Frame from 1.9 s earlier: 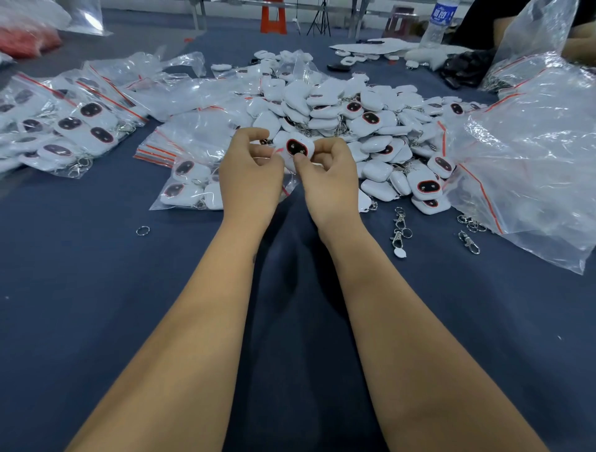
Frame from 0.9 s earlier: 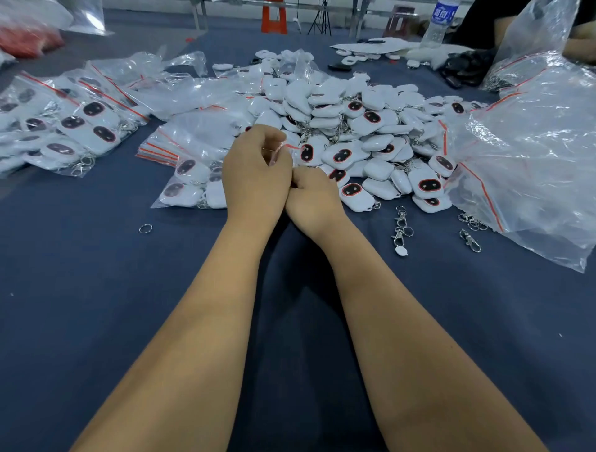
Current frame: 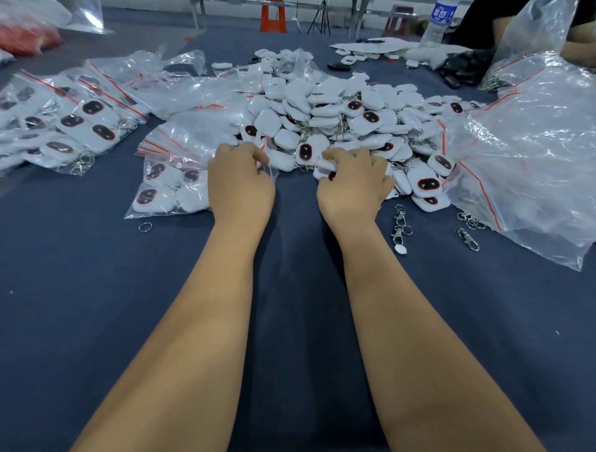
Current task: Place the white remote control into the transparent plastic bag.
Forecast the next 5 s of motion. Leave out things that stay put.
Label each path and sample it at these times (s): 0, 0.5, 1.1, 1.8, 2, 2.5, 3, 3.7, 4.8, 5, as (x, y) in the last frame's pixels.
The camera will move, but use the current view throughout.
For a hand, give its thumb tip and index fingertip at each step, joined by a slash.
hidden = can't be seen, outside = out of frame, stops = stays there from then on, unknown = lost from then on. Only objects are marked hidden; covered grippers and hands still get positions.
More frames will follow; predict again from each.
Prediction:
clear zip bag with red seal: (200, 186) (210, 184) (211, 185) (216, 183) (216, 184) (218, 183) (219, 184) (213, 183) (205, 184) (207, 186)
white keychain remote: (328, 171) (305, 156) (308, 153) (299, 162) (298, 164) (301, 162) (300, 160) (299, 149) hidden hidden
left hand: (250, 172)/(263, 158) (275, 166)/(274, 184) (274, 161)/(295, 159) (291, 159)/(299, 174) (290, 154)/(299, 158) (293, 159)/(299, 155) (290, 154)/(297, 152) (275, 152)/(280, 132) (256, 173)/(278, 154) (267, 165)/(284, 152)
right hand: (332, 179)/(326, 149) (319, 171)/(302, 144) (304, 167)/(310, 128) (296, 175)/(296, 152) (302, 170)/(292, 152) (308, 172)/(297, 154) (303, 169)/(301, 152) (299, 156)/(319, 145) (308, 171)/(318, 138) (308, 168)/(306, 146)

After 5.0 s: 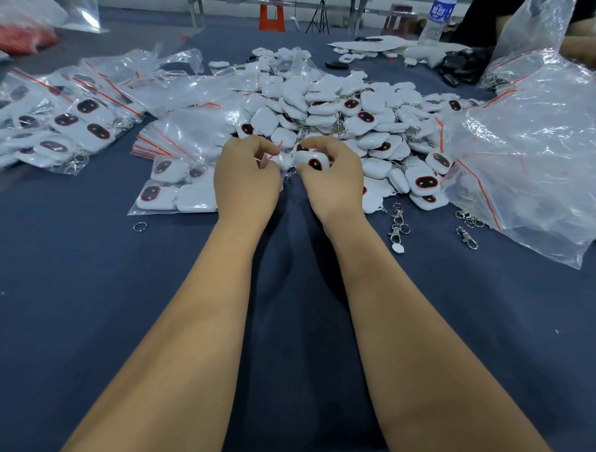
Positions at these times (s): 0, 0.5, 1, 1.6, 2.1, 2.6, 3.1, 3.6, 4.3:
white keychain remote: (311, 162) (305, 153) (295, 159) (292, 159) (293, 159) (295, 159) (294, 159) (306, 154) (283, 151)
left hand: (263, 164)/(280, 150) (267, 160)/(280, 146) (272, 162)/(285, 147) (279, 152)/(285, 155) (281, 153)/(286, 151) (286, 154)/(289, 156) (287, 154)/(288, 160) (278, 167)/(284, 144) (252, 136)/(248, 112)
right hand: (305, 166)/(303, 144) (297, 166)/(298, 147) (287, 168)/(295, 151) (288, 172)/(291, 153) (297, 164)/(287, 149) (300, 163)/(289, 149) (301, 164)/(289, 149) (308, 148)/(306, 143) (286, 149)/(293, 154)

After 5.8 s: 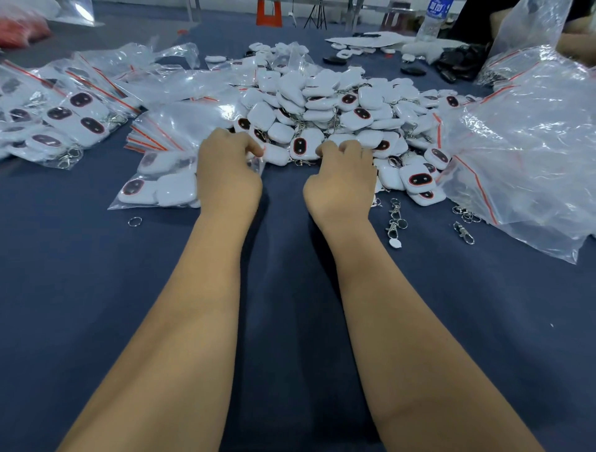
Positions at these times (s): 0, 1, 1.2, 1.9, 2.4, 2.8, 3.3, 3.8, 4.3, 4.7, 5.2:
clear zip bag with red seal: (184, 177) (183, 180) (183, 180) (183, 180) (183, 180) (183, 180) (183, 180) (183, 180) (176, 180) (180, 177) (171, 175)
white keychain remote: hidden (285, 143) (288, 144) (295, 149) (291, 153) (292, 158) (292, 160) (310, 145) (289, 128) (270, 141) hidden
left hand: (241, 166)/(256, 152) (289, 151)/(296, 132) (285, 153)/(292, 138) (278, 144)/(285, 128) (287, 151)/(298, 139) (285, 157)/(296, 134) (289, 161)/(309, 149) (292, 135)/(308, 116) (241, 153)/(245, 157) (248, 125)/(253, 107) (222, 154)/(230, 125)
right hand: (327, 178)/(326, 155) (311, 143)/(297, 134) (308, 156)/(303, 140) (300, 146)/(300, 131) (293, 167)/(294, 136) (296, 155)/(288, 143) (298, 159)/(284, 148) (312, 145)/(309, 133) (295, 132)/(302, 128) (267, 155)/(274, 147) (291, 160)/(275, 146)

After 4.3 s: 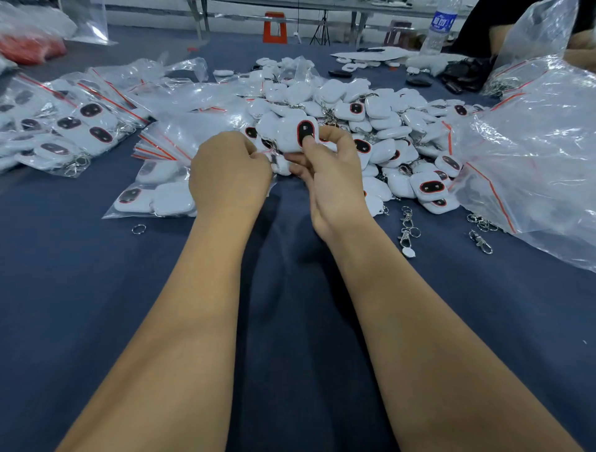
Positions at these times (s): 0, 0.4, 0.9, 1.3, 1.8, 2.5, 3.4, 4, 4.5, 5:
clear zip bag with red seal: (182, 186) (186, 184) (177, 183) (176, 184) (197, 187) (197, 187) (197, 187) (197, 187) (185, 187) (186, 185)
white keychain remote: (297, 134) (278, 147) hidden hidden hidden hidden hidden hidden hidden hidden
white keychain remote: hidden hidden hidden (315, 168) (310, 145) (299, 154) (300, 166) (306, 166) (319, 142) (285, 149)
left hand: (248, 160)/(252, 164) (255, 131)/(260, 113) (229, 161)/(237, 133) (235, 142)/(242, 131) (305, 143)/(317, 131) (269, 138)/(295, 143) (302, 153)/(319, 155) (307, 158)/(322, 153) (262, 143)/(263, 143) (253, 140)/(247, 112)
right hand: (303, 138)/(310, 134) (275, 161)/(282, 153) (299, 167)/(283, 153) (323, 180)/(328, 160) (308, 151)/(307, 159) (299, 160)/(295, 167) (304, 157)/(296, 167) (299, 160)/(294, 159) (320, 136)/(321, 145) (282, 153)/(287, 145)

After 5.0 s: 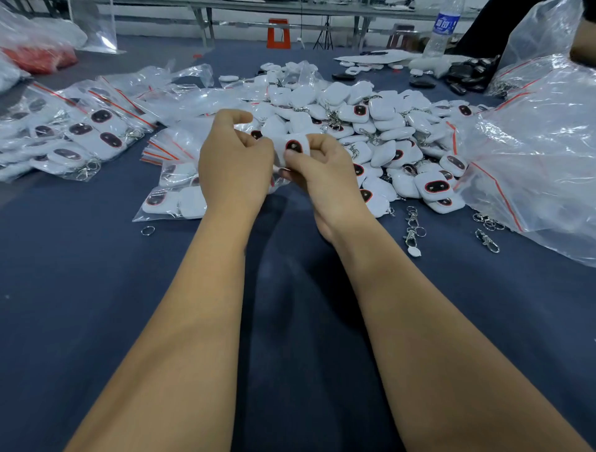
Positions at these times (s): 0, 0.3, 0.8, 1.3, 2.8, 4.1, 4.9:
clear zip bag with red seal: (194, 186) (203, 183) (202, 190) (202, 190) (202, 190) (193, 190) (211, 188)
white keychain remote: hidden (350, 176) (342, 174) (298, 159) (301, 169) (329, 147) (302, 146)
left hand: (258, 142)/(253, 114) (273, 145)/(276, 110) (318, 114)/(325, 97) (274, 133)/(295, 131) (296, 153)/(311, 141) (276, 165)/(255, 143) (269, 135)/(255, 106)
right hand: (287, 154)/(291, 146) (276, 183)/(273, 192) (351, 183)/(359, 169) (295, 158)/(298, 146) (308, 162)/(296, 152) (323, 158)/(324, 143) (300, 145)/(319, 147)

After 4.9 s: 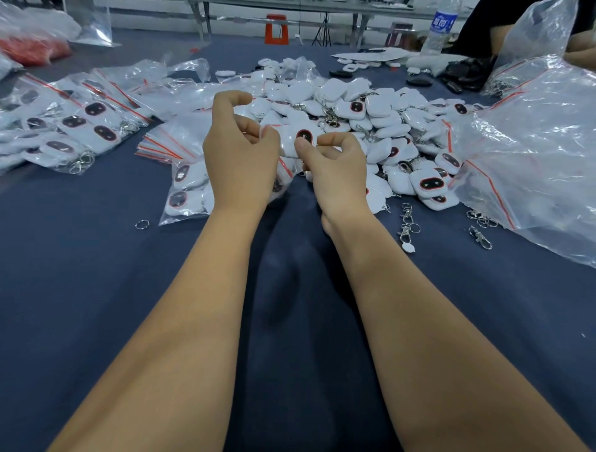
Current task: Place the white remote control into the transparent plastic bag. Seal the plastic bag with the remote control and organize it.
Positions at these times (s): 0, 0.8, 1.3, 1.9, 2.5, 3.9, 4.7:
clear zip bag with red seal: (207, 182) (278, 163) (293, 194) (291, 194) (291, 196) (294, 198) (296, 197)
left hand: (266, 130)/(252, 100) (244, 138)/(261, 137) (298, 122)/(304, 157) (255, 124)/(288, 131) (262, 134)/(268, 141) (270, 138)/(279, 145) (286, 139)/(291, 148)
right hand: (297, 141)/(316, 143) (324, 123)/(309, 123) (322, 129)/(331, 117) (320, 135)/(310, 143) (324, 143)/(317, 147) (315, 148)/(311, 147) (306, 146)/(329, 137)

